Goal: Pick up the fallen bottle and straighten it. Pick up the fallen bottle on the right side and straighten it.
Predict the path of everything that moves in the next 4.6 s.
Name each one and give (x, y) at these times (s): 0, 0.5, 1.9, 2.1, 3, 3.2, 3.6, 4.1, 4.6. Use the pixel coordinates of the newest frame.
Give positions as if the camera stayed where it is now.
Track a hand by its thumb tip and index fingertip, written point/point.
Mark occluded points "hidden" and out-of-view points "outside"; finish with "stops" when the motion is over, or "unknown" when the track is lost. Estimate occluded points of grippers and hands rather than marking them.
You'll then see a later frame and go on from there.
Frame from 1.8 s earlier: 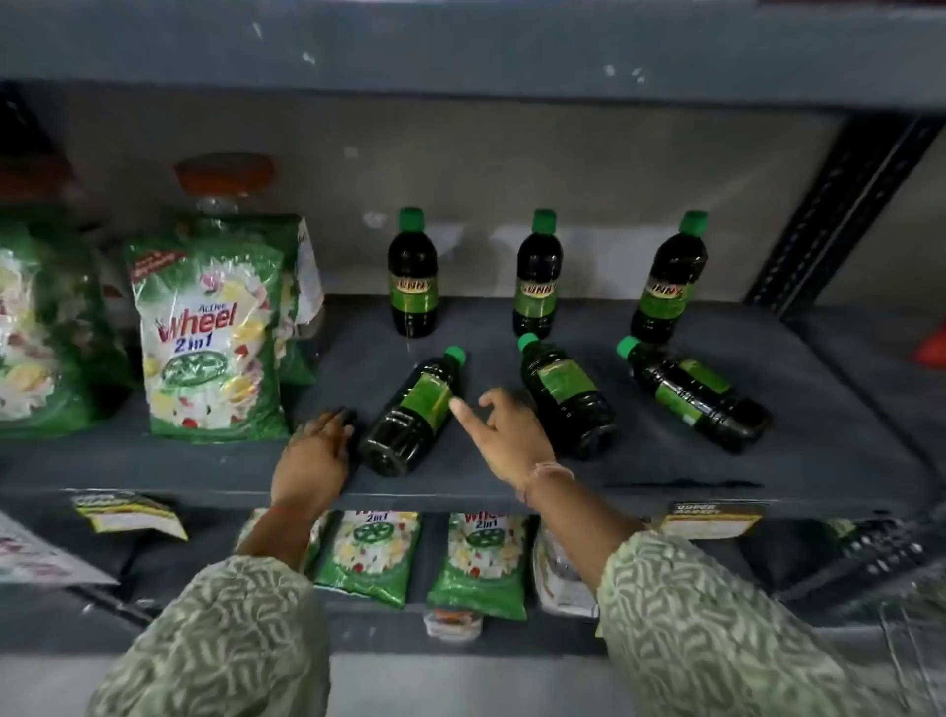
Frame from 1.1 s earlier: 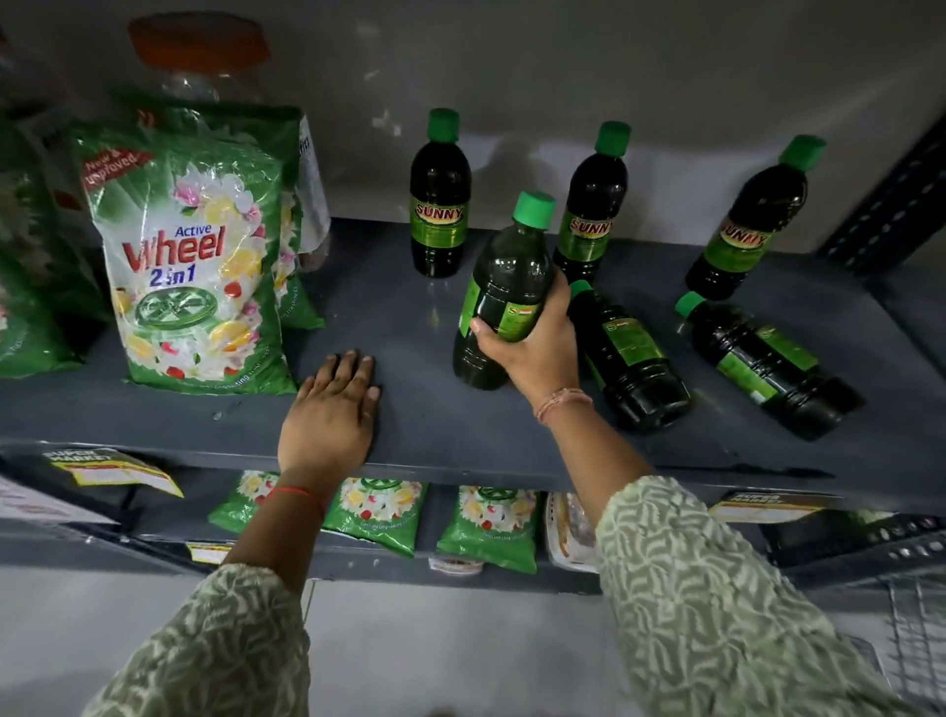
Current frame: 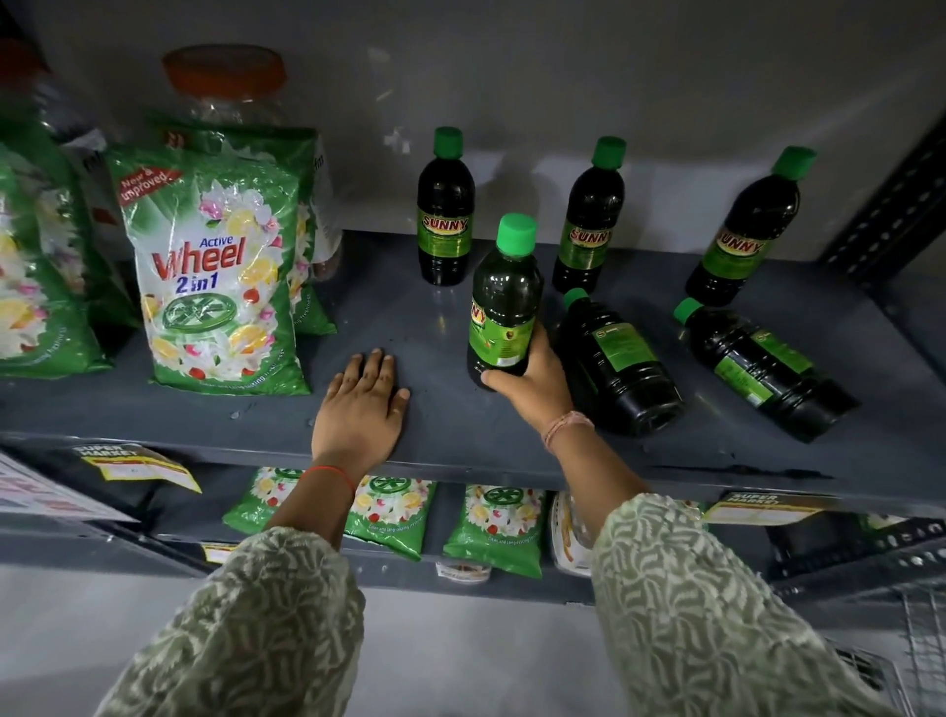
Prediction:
dark Sunny bottle with green cap: (504, 306) (501, 303) (497, 380) stops
dark Sunny bottle with green cap: (621, 364) (621, 364) (610, 360) (603, 312) (607, 309) (604, 311) (595, 309) stops
left hand: (402, 384)/(386, 348) (402, 385)/(387, 347) (435, 386)/(423, 349) stops
right hand: (472, 371)/(511, 315) (493, 374)/(509, 325) (581, 366)/(631, 360) (570, 337)/(624, 341) (560, 377)/(621, 319) (568, 380)/(620, 342) (606, 379)/(600, 343) (573, 382)/(601, 345) (561, 397)/(639, 316)

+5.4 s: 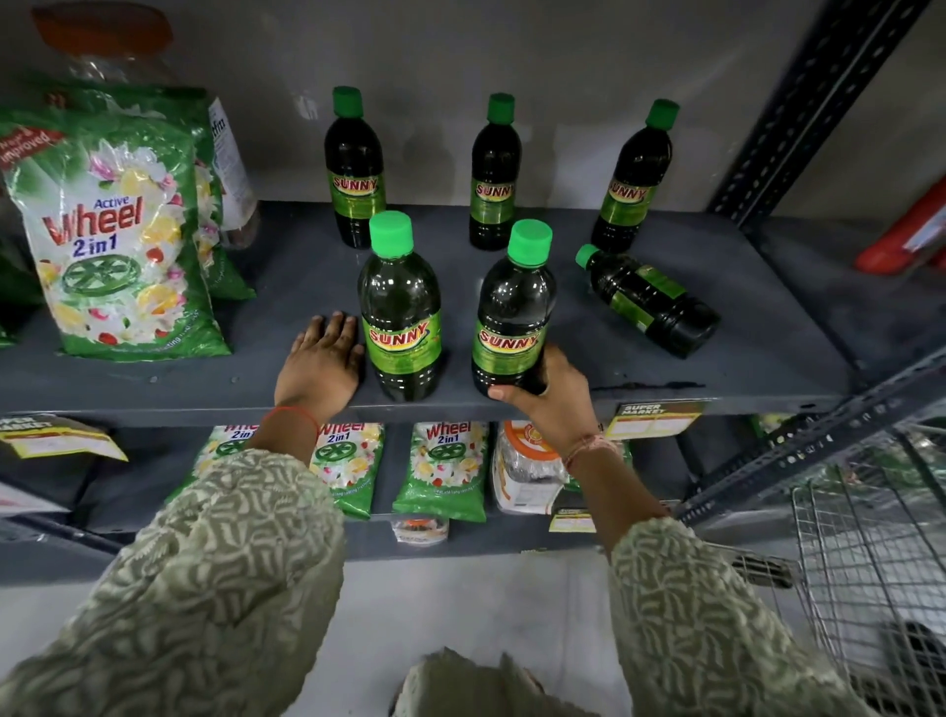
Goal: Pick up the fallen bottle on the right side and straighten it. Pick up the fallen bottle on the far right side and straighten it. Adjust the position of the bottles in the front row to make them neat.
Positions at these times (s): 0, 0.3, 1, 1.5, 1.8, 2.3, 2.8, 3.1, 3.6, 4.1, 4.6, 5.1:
dark Sunny bottle with green cap: (649, 302) (649, 302) (630, 304) (610, 249) (609, 247) (609, 247) (594, 249) (589, 255) (588, 255) (606, 307) (610, 315) (605, 317)
left hand: (356, 348)/(349, 314) (359, 357)/(355, 323) (357, 357)/(354, 324) (356, 357)/(353, 322) (356, 356)/(354, 321) (357, 356)/(355, 323) (357, 357)/(355, 324) (358, 356)/(356, 322) (358, 354)/(356, 319) (358, 356)/(353, 321) (330, 342)/(324, 349) (545, 400)/(470, 345)
right hand: (492, 390)/(519, 351) (489, 392)/(520, 347) (591, 330)/(642, 280) (559, 275)/(630, 255) (555, 291)/(631, 266) (553, 306)/(615, 282) (543, 311)/(600, 276) (574, 324)/(601, 291) (551, 324)/(587, 295) (559, 376)/(600, 352) (558, 389)/(614, 349) (567, 390)/(617, 341)

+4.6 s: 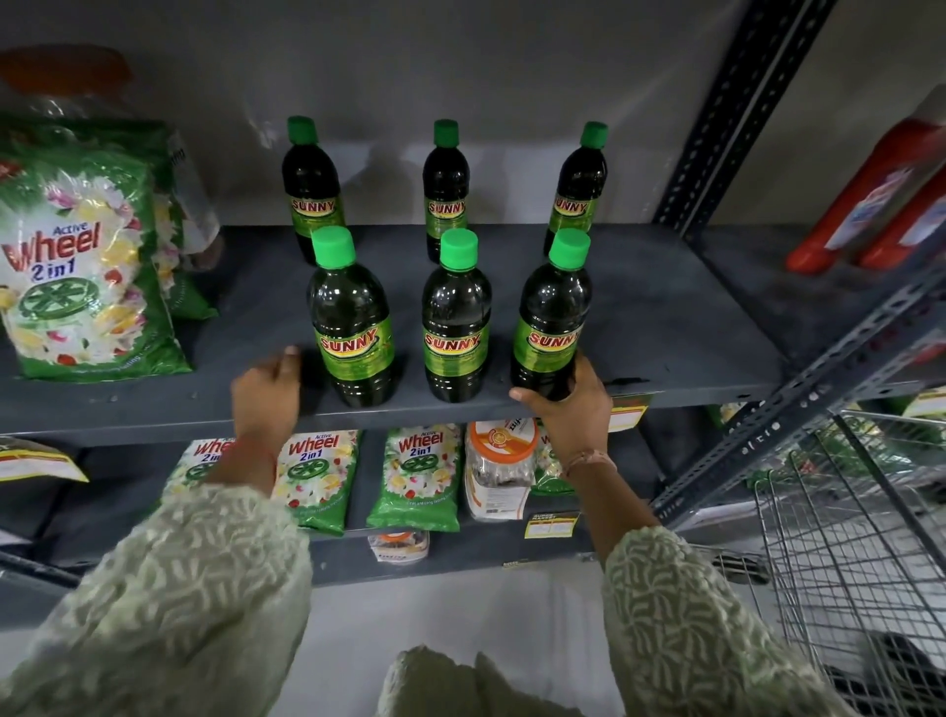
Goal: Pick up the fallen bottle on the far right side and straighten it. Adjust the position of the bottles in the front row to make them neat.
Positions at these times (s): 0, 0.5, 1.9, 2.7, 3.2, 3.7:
dark Sunny bottle with green cap: (349, 322) (349, 322) (349, 322) (309, 328) (267, 331) (268, 330)
dark Sunny bottle with green cap: (455, 321) (454, 326) (473, 321) stops
dark Sunny bottle with green cap: (551, 318) (548, 320) (659, 320) stops
left hand: (289, 355)/(285, 363) (495, 400)/(423, 351) (496, 392)/(449, 350) (357, 391)/(313, 362) (316, 403)/(268, 360) (313, 406)/(270, 366)
right hand: (508, 389)/(560, 350) (518, 390)/(563, 342) (609, 385)/(656, 352) (452, 391)/(494, 342) (457, 394)/(491, 347) (452, 400)/(484, 354)

